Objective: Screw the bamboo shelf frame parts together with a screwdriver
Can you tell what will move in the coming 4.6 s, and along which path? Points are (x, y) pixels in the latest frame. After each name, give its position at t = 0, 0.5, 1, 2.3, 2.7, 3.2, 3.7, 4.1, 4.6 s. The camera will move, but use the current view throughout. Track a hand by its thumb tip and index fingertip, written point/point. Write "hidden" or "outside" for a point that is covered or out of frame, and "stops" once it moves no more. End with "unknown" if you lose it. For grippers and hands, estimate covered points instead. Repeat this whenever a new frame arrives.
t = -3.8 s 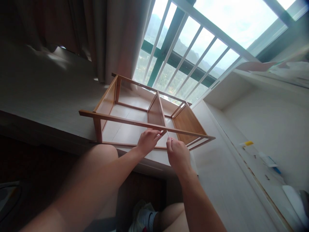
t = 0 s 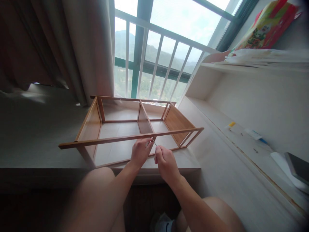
right hand: (157, 148)/(156, 160) (159, 145)/(159, 152) (157, 145)/(158, 152) (157, 143)/(159, 151) (158, 144)/(159, 154) (159, 143)/(157, 153) (159, 143)/(159, 151) stops

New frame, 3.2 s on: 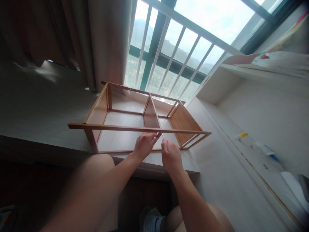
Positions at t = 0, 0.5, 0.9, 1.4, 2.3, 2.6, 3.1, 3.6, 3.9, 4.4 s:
small metal screwdriver: (163, 137) (163, 138) (163, 138) (164, 138) (163, 137) (163, 137) (162, 138) (159, 140) (129, 151) (140, 147)
right hand: (165, 139)/(161, 149) (164, 140)/(164, 148) (163, 140)/(164, 147) (164, 140)/(166, 148) (164, 139)/(161, 151) (164, 140)/(162, 149) (163, 140)/(164, 149) (158, 143)/(157, 155) (131, 156)/(130, 159) (143, 152)/(142, 163)

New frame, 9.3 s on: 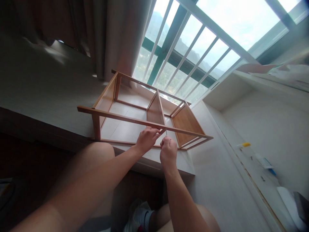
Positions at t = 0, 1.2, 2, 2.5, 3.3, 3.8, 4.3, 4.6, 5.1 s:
right hand: (167, 136)/(163, 146) (167, 137)/(163, 145) (166, 136)/(168, 143) (167, 136)/(171, 144) (167, 136)/(166, 144) (166, 135)/(165, 145) (166, 136)/(170, 144) (168, 137)/(170, 145) (166, 136)/(163, 146)

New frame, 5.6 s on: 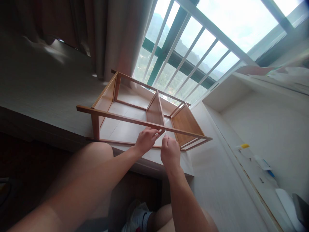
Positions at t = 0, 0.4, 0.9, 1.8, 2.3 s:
right hand: (165, 137)/(163, 146) (164, 137)/(165, 146) (165, 135)/(170, 144) (166, 136)/(164, 148) (167, 136)/(164, 148)

